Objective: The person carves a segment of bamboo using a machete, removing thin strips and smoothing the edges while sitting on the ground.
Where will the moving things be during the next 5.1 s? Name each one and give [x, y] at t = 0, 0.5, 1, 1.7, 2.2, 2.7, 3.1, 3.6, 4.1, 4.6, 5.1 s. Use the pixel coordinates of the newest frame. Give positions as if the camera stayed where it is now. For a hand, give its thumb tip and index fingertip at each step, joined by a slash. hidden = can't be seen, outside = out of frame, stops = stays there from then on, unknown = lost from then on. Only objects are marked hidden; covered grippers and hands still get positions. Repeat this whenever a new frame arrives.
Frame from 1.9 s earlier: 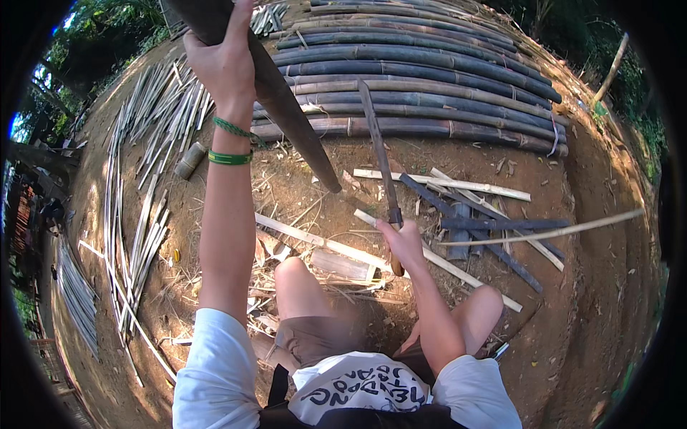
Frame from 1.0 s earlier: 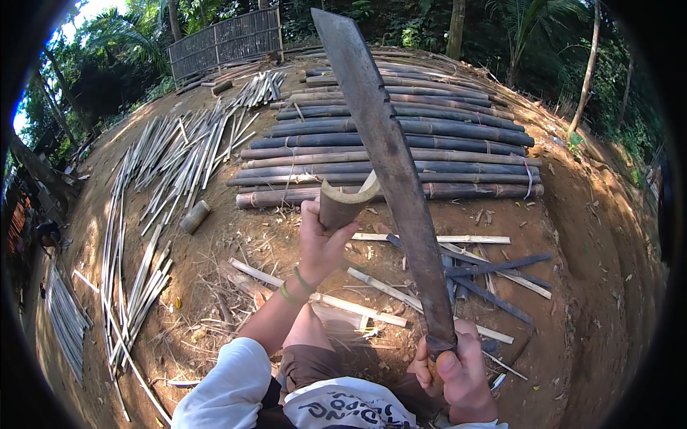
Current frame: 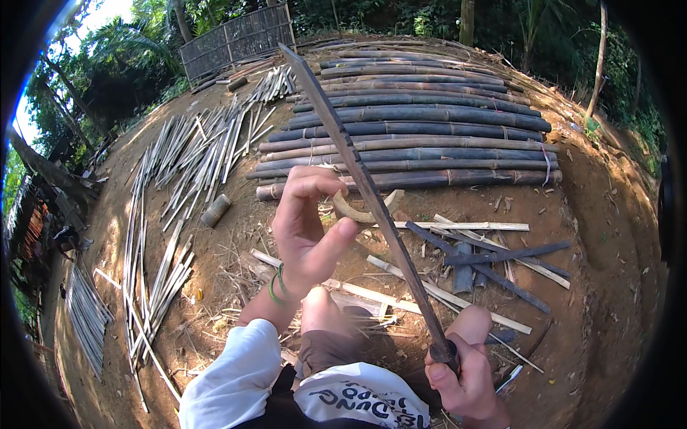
machete: [376, 209] [357, 229] [357, 237] [356, 237] [362, 234] [380, 221] [423, 231] [369, 222] [355, 213] [364, 204] [365, 207]
wide split bamboo segment: [363, 213] [348, 239] [351, 245] [344, 242] [342, 237] [342, 237] [342, 237] [342, 237] [359, 188] [364, 188] [371, 186]
left hand: [355, 231]/[330, 176] [361, 250]/[318, 226] [362, 257]/[320, 233] [349, 265]/[317, 231] [311, 271]/[288, 220] unknown
right hand: [428, 365]/[432, 365] [424, 379]/[433, 373] [430, 381]/[438, 378] [439, 379]/[440, 372] [436, 382]/[451, 383] [433, 372]/[447, 378] [454, 352]/[464, 364] [425, 360]/[446, 348] [414, 356]/[436, 339] [422, 358]/[443, 347] [428, 359]/[448, 351]

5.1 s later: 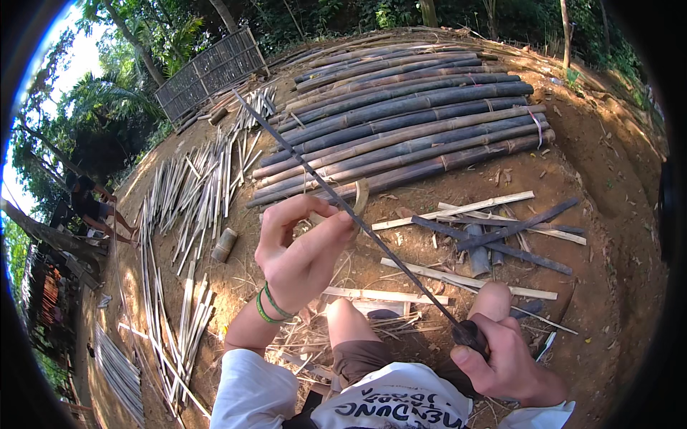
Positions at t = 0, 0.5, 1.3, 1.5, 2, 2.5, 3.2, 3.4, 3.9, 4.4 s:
machete: [359, 221] [359, 231] [372, 233] [372, 235] [364, 239] [377, 235] [400, 209] [415, 202] [395, 212] [396, 182]
wide split bamboo segment: [356, 204] [352, 210] [354, 217] [355, 219] [357, 218] [363, 215] [350, 218] [350, 218] [350, 218] [326, 205]
left hand: [347, 229]/[346, 214] [343, 239]/[347, 226] [345, 240]/[346, 225] [348, 241]/[349, 229] [345, 245]/[347, 232] [346, 245]/[337, 221] outside [456, 12]/outside [375, 28]/[379, 9] [317, 156]/[312, 132]
right hand: [449, 357]/[469, 344] [455, 365]/[468, 364] [464, 364]/[477, 373] [466, 368]/[482, 375] [461, 376]/[483, 371] [468, 360]/[487, 359] [481, 322]/[494, 331] [482, 317]/[495, 328] [465, 294]/[483, 310] [428, 279]/[458, 285]

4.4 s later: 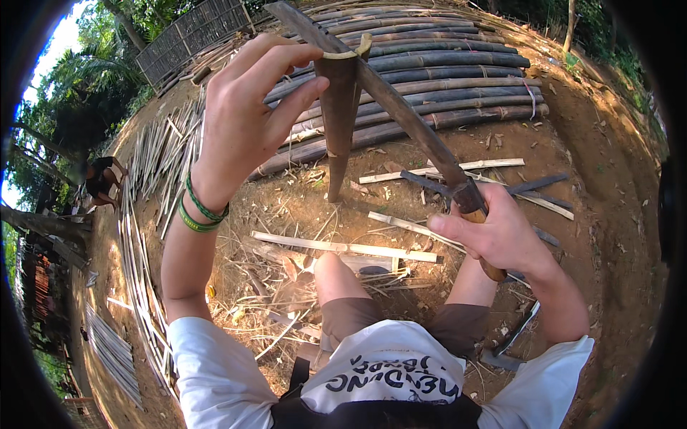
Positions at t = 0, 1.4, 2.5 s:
machete: [403, 116] [369, 177] [360, 199]
wide split bamboo segment: [339, 118] [342, 134] [250, 169]
narrow split bamboo strip: hidden [365, 107] [293, 135]
left hand: [322, 77]/[319, 52] [335, 99]/[334, 79] [206, 28]/[211, 25]
right hand: [437, 221]/[465, 231] [383, 210]/[401, 216] [374, 219]/[386, 220]

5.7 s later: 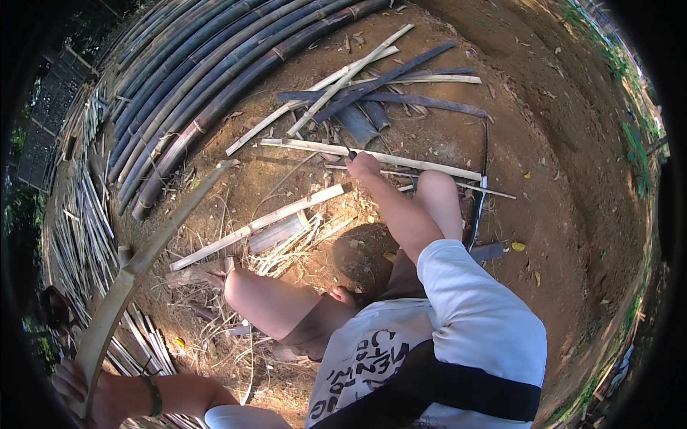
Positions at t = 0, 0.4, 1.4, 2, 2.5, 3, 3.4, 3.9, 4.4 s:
machete: [346, 145] [261, 193] [221, 232] [208, 264] [218, 265] [234, 218] [247, 217] [269, 193] [280, 189]
wide split bamboo segment: [134, 270] [133, 265] [198, 282] [197, 288] [200, 294] [202, 283] [198, 282] stops
right hand: [343, 162]/[356, 167] [293, 234]/[303, 239] [271, 259]/[288, 259] [275, 280]/[291, 276] [286, 263]/[301, 258] [291, 242]/[306, 244] [290, 238]/[304, 240] [296, 214]/[311, 214] [299, 204]/[315, 207]

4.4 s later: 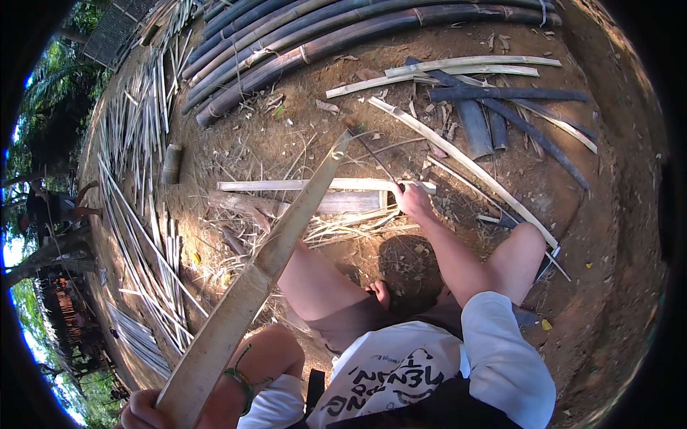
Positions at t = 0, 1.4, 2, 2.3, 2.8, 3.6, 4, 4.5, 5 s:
machete: [376, 161] [352, 186] [373, 180] [346, 169] [379, 163] [320, 167] [350, 168] [182, 184] [148, 286]
wide split bamboo segment: [263, 268] [230, 259] [228, 246] [223, 247] [221, 232] [185, 193] [174, 202] [133, 255] [183, 327]
right hand: [390, 186]/[403, 195] [369, 208]/[379, 217] [385, 191]/[394, 201] [380, 196]/[390, 201] [382, 181]/[395, 197] [352, 206]/[359, 214] [368, 193]/[377, 208] [324, 319]/[336, 306] [321, 350]/[338, 322]

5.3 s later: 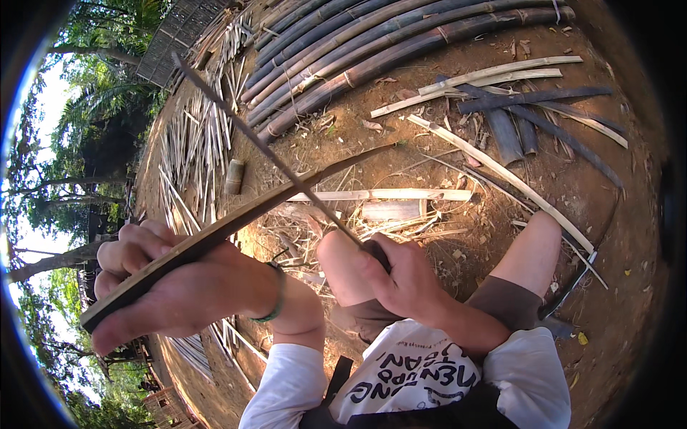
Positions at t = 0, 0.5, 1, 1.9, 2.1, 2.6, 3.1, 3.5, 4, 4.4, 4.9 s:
machete: [284, 172] [277, 179] [230, 241] [249, 237] [367, 175] [400, 177] [422, 181] [377, 167] [416, 176] [401, 178] [424, 174]
wide split bamboo segment: [242, 218] [255, 222] [261, 218] [273, 210] [264, 219] [269, 215] [275, 190] [263, 185] [257, 176] [252, 181] [240, 172]
left hand: [98, 365]/[131, 283] [114, 381]/[137, 295] [120, 382]/[138, 298] [119, 369]/[137, 294] [120, 373]/[138, 299] [120, 371]/[138, 296] [97, 332]/[119, 267] [94, 309]/[109, 250] [86, 296]/[110, 238] [84, 289]/[106, 233] [83, 265]/[109, 218]
right hand: [349, 267]/[359, 257] [360, 266]/[368, 256] [353, 287]/[369, 274] [357, 290]/[370, 276] [391, 235]/[404, 243] [407, 207]/[418, 222] [425, 190]/[433, 208] [401, 201]/[410, 212] [414, 194]/[423, 212] [413, 194]/[421, 205] [425, 190]/[436, 205]

